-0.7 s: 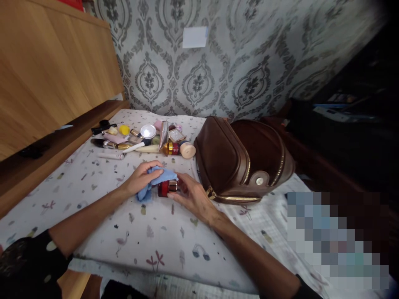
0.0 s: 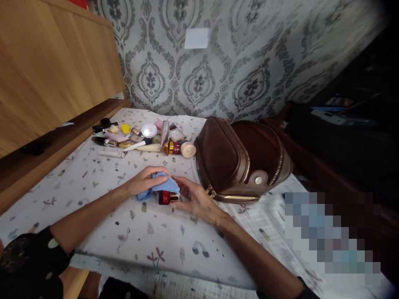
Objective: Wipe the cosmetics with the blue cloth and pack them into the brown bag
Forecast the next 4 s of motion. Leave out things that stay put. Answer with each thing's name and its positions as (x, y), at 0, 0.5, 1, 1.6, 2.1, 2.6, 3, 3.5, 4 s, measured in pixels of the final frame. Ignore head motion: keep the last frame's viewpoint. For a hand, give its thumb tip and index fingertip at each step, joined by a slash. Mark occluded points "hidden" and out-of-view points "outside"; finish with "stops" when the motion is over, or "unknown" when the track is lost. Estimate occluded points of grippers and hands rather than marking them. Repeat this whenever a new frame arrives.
blue cloth: (160, 185) (163, 189) (162, 188) (162, 186) (152, 182) (153, 183) (150, 184) (153, 186) (157, 183)
red jar with rose-gold lid: (168, 197) (167, 202) (167, 202) (168, 198) (166, 189) (169, 188) (169, 190) (173, 183) (180, 172)
left hand: (169, 177)/(170, 181) (170, 184)/(172, 184) (171, 184)/(173, 185) (170, 181)/(172, 183) (166, 170)/(166, 169) (168, 171)/(170, 175) (168, 172)/(167, 174) (166, 170)/(174, 171) (171, 172)/(174, 172)
right hand: (169, 205)/(169, 178) (180, 171)/(190, 154) (186, 163)/(196, 150) (159, 204)/(166, 179) (160, 203)/(166, 180) (166, 197)/(169, 175) (169, 203)/(170, 178) (176, 193)/(176, 174) (187, 175)/(181, 171)

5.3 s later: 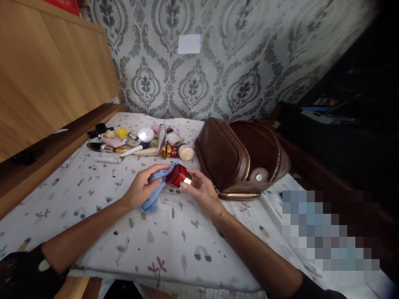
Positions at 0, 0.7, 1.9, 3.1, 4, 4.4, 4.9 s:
blue cloth: (155, 188) (158, 188) (157, 198) (155, 191) (184, 176) (182, 184) (181, 184)
red jar with rose-gold lid: (179, 176) (186, 173) (181, 176) (184, 180) (188, 187) stops
left hand: (164, 178)/(170, 166) (164, 182)/(175, 175) (171, 182)/(173, 171) (165, 175)/(165, 164) (179, 197)/(193, 188) (183, 190)/(192, 177) (190, 183)/(189, 179)
right hand: (179, 183)/(182, 173) (187, 176)/(187, 171) (178, 184)/(186, 170) (174, 190)/(183, 171) (175, 191)/(181, 184) (172, 193)/(184, 163) (173, 194)/(186, 161)

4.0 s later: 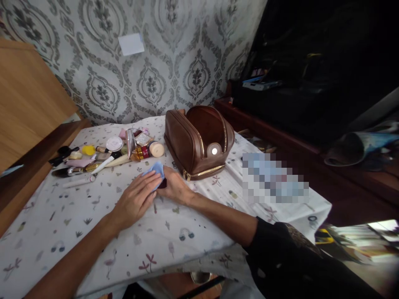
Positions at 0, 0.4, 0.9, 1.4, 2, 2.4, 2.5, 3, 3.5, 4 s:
blue cloth: (155, 172) (154, 181) (154, 181) (140, 209) (150, 173) (149, 174) (146, 179) (145, 182) (145, 182) (143, 183)
left hand: (154, 193)/(165, 180) (157, 185)/(163, 171) (161, 177)/(161, 173) (154, 173)/(158, 173) (153, 172)/(154, 172) (153, 173)/(151, 176) (155, 176)/(152, 176) (156, 181)/(153, 178) (158, 184)/(153, 180) (154, 184)/(153, 173)
right hand: (152, 189)/(156, 180) (151, 192)/(155, 161) (151, 192)/(155, 158) (149, 195)/(154, 159) (148, 195)/(152, 162) (148, 196)/(151, 166) (147, 197)/(152, 165) (149, 198)/(154, 160) (148, 198)/(151, 162) (148, 197)/(150, 165)

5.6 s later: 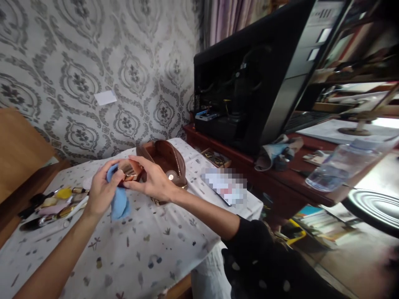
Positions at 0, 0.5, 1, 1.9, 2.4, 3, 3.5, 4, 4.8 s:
blue cloth: (119, 197) (131, 177) (134, 185) (138, 197) (123, 205) (106, 215) (100, 213) (92, 208) (103, 212)
red jar with rose-gold lid: (131, 170) (147, 158) (162, 150) hidden hidden hidden hidden hidden hidden
shiny metallic pink tube: (108, 179) (108, 179) (108, 179) (108, 179) (108, 179) (107, 179) (102, 185) (78, 190) (75, 196)
left hand: (124, 168)/(124, 162) (137, 150)/(143, 149) (139, 169)/(150, 164) (138, 172)/(150, 164) (139, 173)/(151, 161) (109, 191)/(107, 189) (100, 194)/(101, 198) (81, 193)/(85, 194) (103, 192)/(106, 192)
right hand: (123, 185)/(126, 157) (145, 164)/(152, 152) (156, 156)/(162, 149) (149, 158)/(154, 154) unknown

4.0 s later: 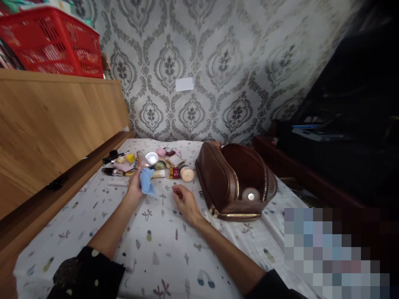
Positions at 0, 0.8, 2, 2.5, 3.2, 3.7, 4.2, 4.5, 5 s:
blue cloth: (147, 181) (158, 191) (156, 161) (155, 168) (160, 190) (173, 195) (167, 201) (171, 194) (159, 197)
round pink jar: (161, 152) (161, 152) hidden (165, 152) (173, 193) (177, 195) (172, 193) (172, 195) (169, 198)
shiny metallic pink tube: (142, 160) (141, 165) hidden hidden (147, 167) stops
left hand: (144, 164)/(145, 166) (163, 173)/(164, 174) (166, 153)/(163, 151) (168, 154)/(163, 149) (167, 183)/(166, 174) (174, 199)/(176, 190) (174, 200)/(169, 199) (167, 193)/(172, 190) (164, 187)/(166, 189)
right hand: (173, 194)/(171, 189) (173, 193)/(170, 190) (175, 196)/(171, 191) (173, 194)/(172, 186) (164, 205)/(172, 177) (168, 204)/(174, 176) (167, 204)/(170, 185) (166, 205)/(168, 190) (164, 206)/(164, 189)

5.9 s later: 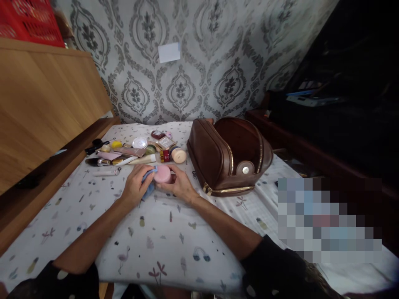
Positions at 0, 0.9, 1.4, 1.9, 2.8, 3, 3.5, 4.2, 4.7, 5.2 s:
left hand: (153, 173)/(156, 171) (162, 183)/(168, 181) (150, 169)/(152, 176) (154, 178)/(158, 166) (152, 176)/(157, 166) (154, 176)/(158, 166) (156, 174)/(159, 167) (160, 178)/(162, 171) (155, 175)/(156, 166) (159, 176)/(159, 166)
right hand: (155, 185)/(160, 168) (160, 189)/(158, 162) (157, 185)/(161, 164) (161, 178)/(165, 159) (161, 176)/(164, 165) (162, 175)/(164, 164) (163, 174)/(161, 164) (161, 177)/(170, 162) (161, 176)/(167, 162) (162, 175)/(171, 157)

